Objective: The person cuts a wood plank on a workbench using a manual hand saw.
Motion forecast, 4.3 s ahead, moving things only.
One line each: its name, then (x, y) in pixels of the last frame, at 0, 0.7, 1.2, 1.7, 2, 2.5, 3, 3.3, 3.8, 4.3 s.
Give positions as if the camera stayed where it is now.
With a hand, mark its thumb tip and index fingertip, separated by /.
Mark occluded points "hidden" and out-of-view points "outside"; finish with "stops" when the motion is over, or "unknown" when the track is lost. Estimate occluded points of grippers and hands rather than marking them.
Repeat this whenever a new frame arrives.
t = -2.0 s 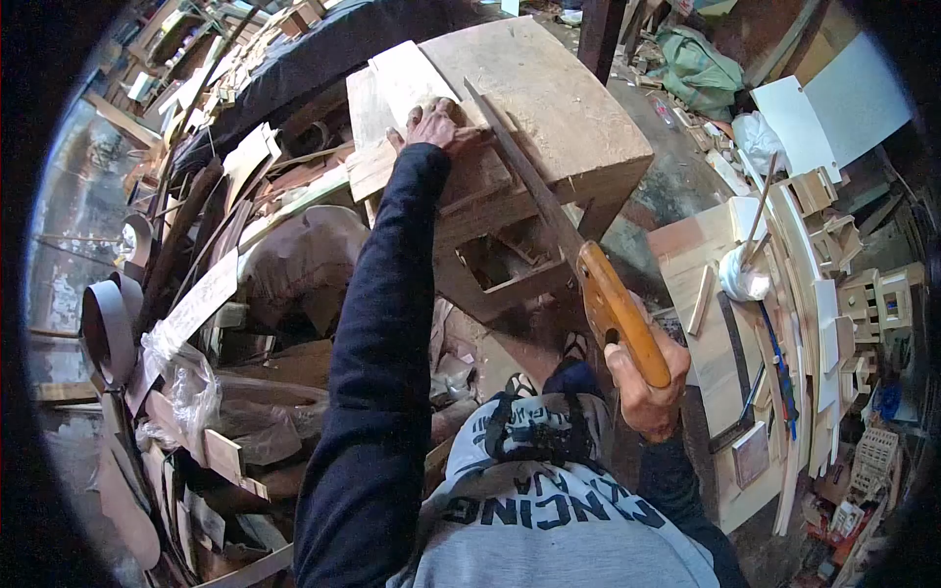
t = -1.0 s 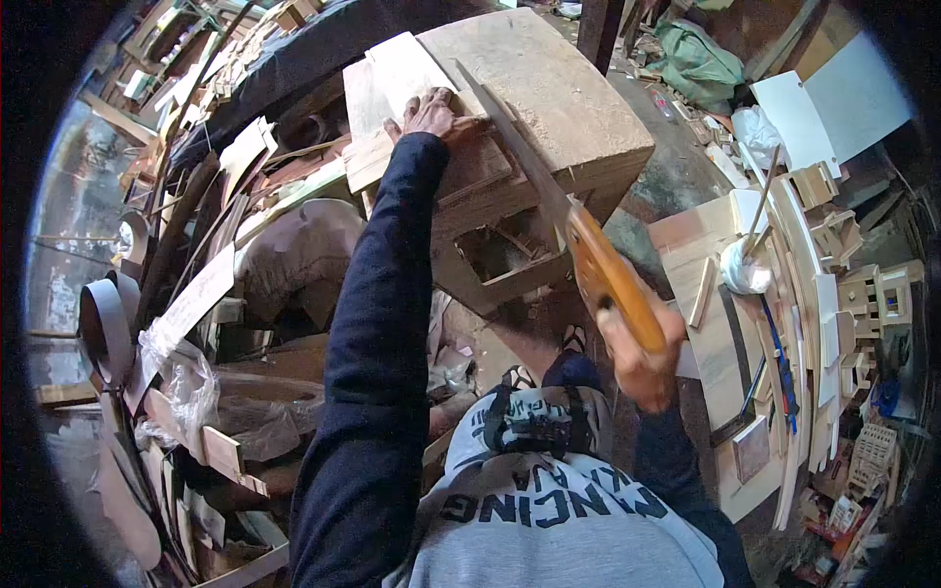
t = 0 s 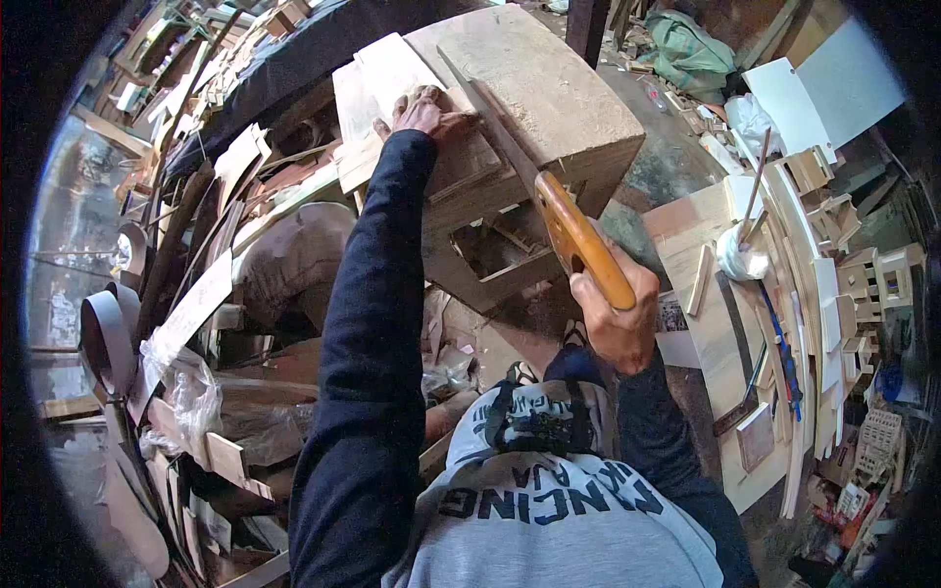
hand saw with orange wooden handle: (537, 182) (569, 238) (559, 218) (538, 188) (560, 228) (550, 206) (534, 187) (559, 221) (555, 204) (561, 213)
right hand: (585, 281)/(585, 223) (614, 341)/(618, 283) (606, 325)/(612, 273) (587, 294)/(590, 240) (604, 331)/(612, 277) (595, 309)/(600, 253) (583, 286)/(586, 240) (604, 320)/(605, 285) (602, 307)/(606, 260) (609, 319)/(610, 267)

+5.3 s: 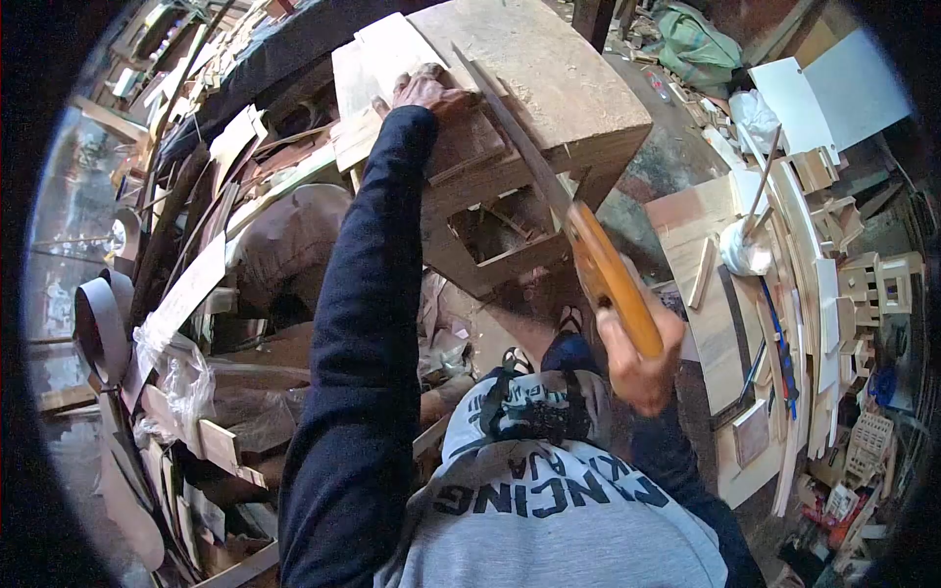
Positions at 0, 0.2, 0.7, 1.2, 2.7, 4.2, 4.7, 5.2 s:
hand saw with orange wooden handle: (568, 209) (555, 189) (570, 170) (570, 190) (558, 210) (562, 227) (565, 225) (560, 219)
left hand: (457, 91)/(436, 67) (460, 94)/(438, 69) (468, 96)/(440, 73) (442, 109)/(428, 70) (455, 104)/(454, 85) (468, 106)/(442, 93) (471, 111)/(456, 86) (467, 109)/(455, 85)
right hand: (609, 305)/(612, 250) (603, 302)/(608, 257) (607, 281)/(612, 228) (607, 301)/(617, 254) (594, 320)/(604, 266) (600, 344)/(610, 284) (599, 341)/(611, 283) (594, 331)/(605, 275)

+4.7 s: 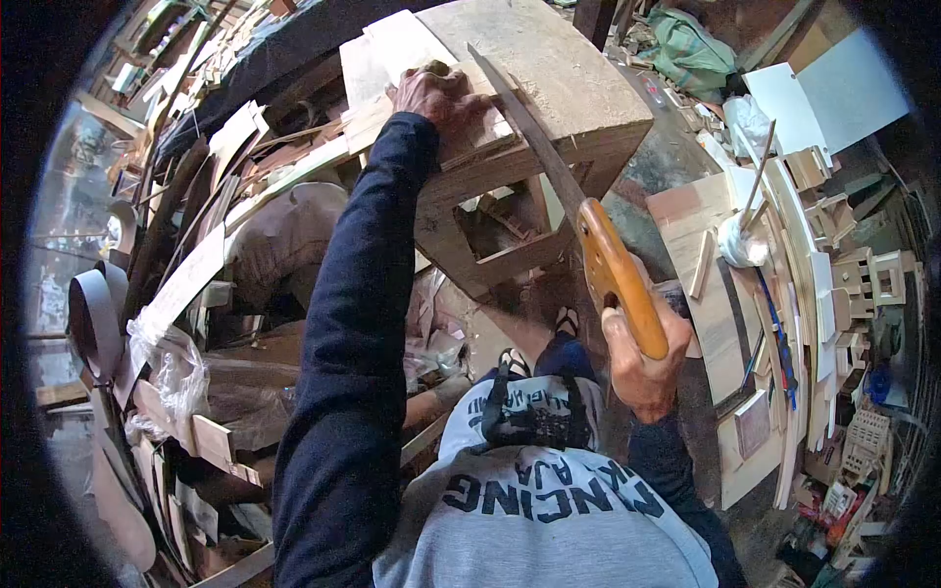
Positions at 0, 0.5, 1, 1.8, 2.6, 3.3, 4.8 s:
hand saw with orange wooden handle: (578, 206) (574, 200) (574, 199) (558, 172) (564, 188) (580, 220) (576, 213)
left hand: (479, 104)/(465, 80) (476, 102)/(464, 79) (478, 106)/(461, 79) (478, 98)/(455, 80) (483, 98)/(463, 73) (489, 99)/(465, 79) (455, 100)/(454, 85)
right hand: (613, 317)/(622, 263) (608, 307)/(617, 254) (609, 308)/(619, 249) (600, 276)/(606, 221) (597, 293)/(608, 244) (616, 325)/(624, 277) (608, 311)/(620, 261)

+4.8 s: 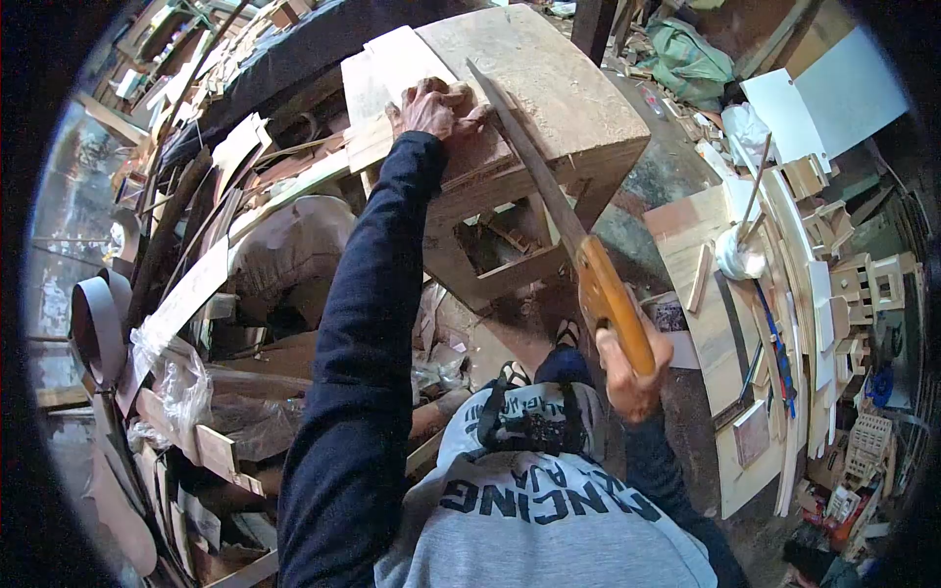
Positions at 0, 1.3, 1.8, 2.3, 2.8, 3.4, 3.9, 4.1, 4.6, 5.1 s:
hand saw with orange wooden handle: (573, 232) (568, 203) (595, 255) (585, 225) (615, 236) (609, 256) (605, 260) (573, 201) (572, 200) (564, 181)
short light wood plank: (413, 131) (424, 138) stops
left hand: (455, 118)/(454, 104) (493, 126)/(473, 107) (498, 126)/(478, 111) (485, 125)/(467, 106) stops
right hand: (604, 329)/(616, 279) (599, 304)/(611, 252) (621, 363)/(631, 323) (614, 327)/(625, 276) (644, 339)/(652, 290) (639, 360)/(650, 309) (630, 363)/(643, 312) (602, 298)/(612, 247) (602, 298)/(612, 246) (599, 279)/(608, 227)

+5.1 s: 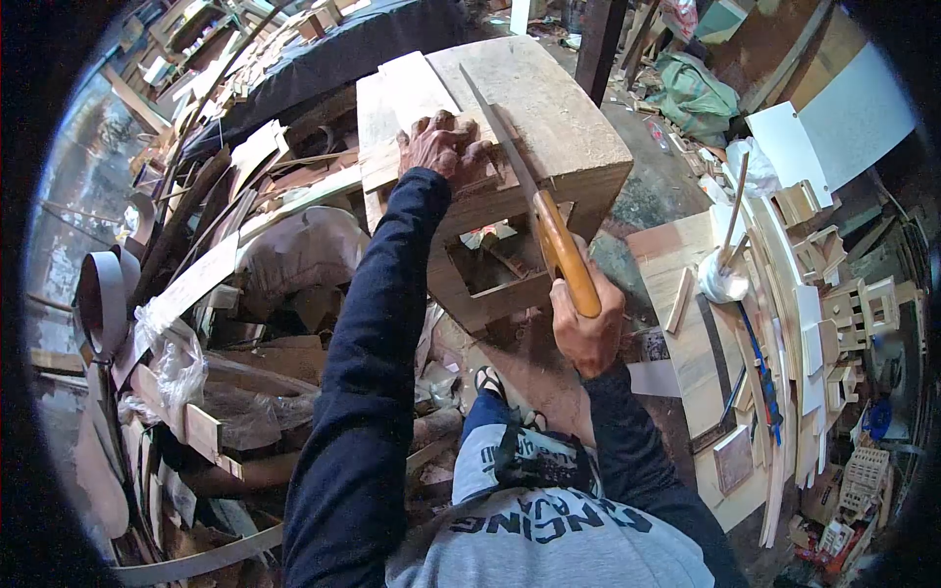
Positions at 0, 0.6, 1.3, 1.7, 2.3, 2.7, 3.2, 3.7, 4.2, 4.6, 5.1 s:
hand saw with orange wooden handle: (535, 196) (550, 227) (534, 191) (549, 212) (562, 245) (562, 241) (551, 217) (546, 209) (561, 235) (559, 230) (551, 213)
right hand: (564, 286)/(575, 239) (581, 316)/(591, 267) (569, 285)/(580, 238) (580, 306)/(591, 258) (595, 337)/(605, 283) (592, 326)/(603, 276) (584, 308)/(594, 255) (583, 300)/(590, 249) (586, 320)/(595, 276) (590, 324)/(597, 269) (584, 307)/(594, 254)

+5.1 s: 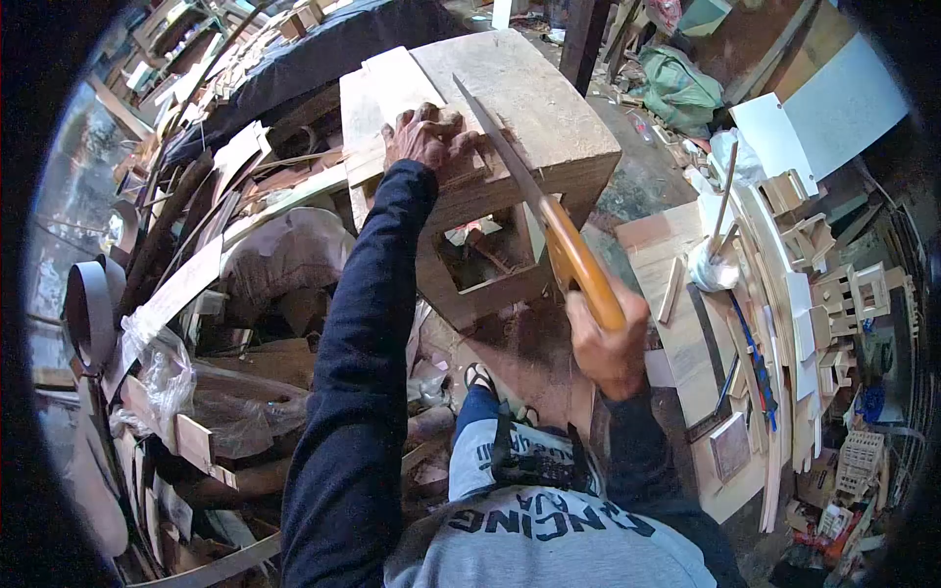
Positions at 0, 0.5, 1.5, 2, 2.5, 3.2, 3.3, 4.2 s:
hand saw with orange wooden handle: (543, 204) (545, 211) (542, 197) (552, 216) (528, 174) (531, 180) (536, 185) (516, 150)
right hand: (579, 299)/(588, 245) (575, 303)/(586, 256) (575, 289)/(582, 242) (588, 316)/(595, 267) (567, 265)/(572, 213) (576, 277)/(576, 227) (580, 278)/(582, 226) (558, 236)/(559, 189)

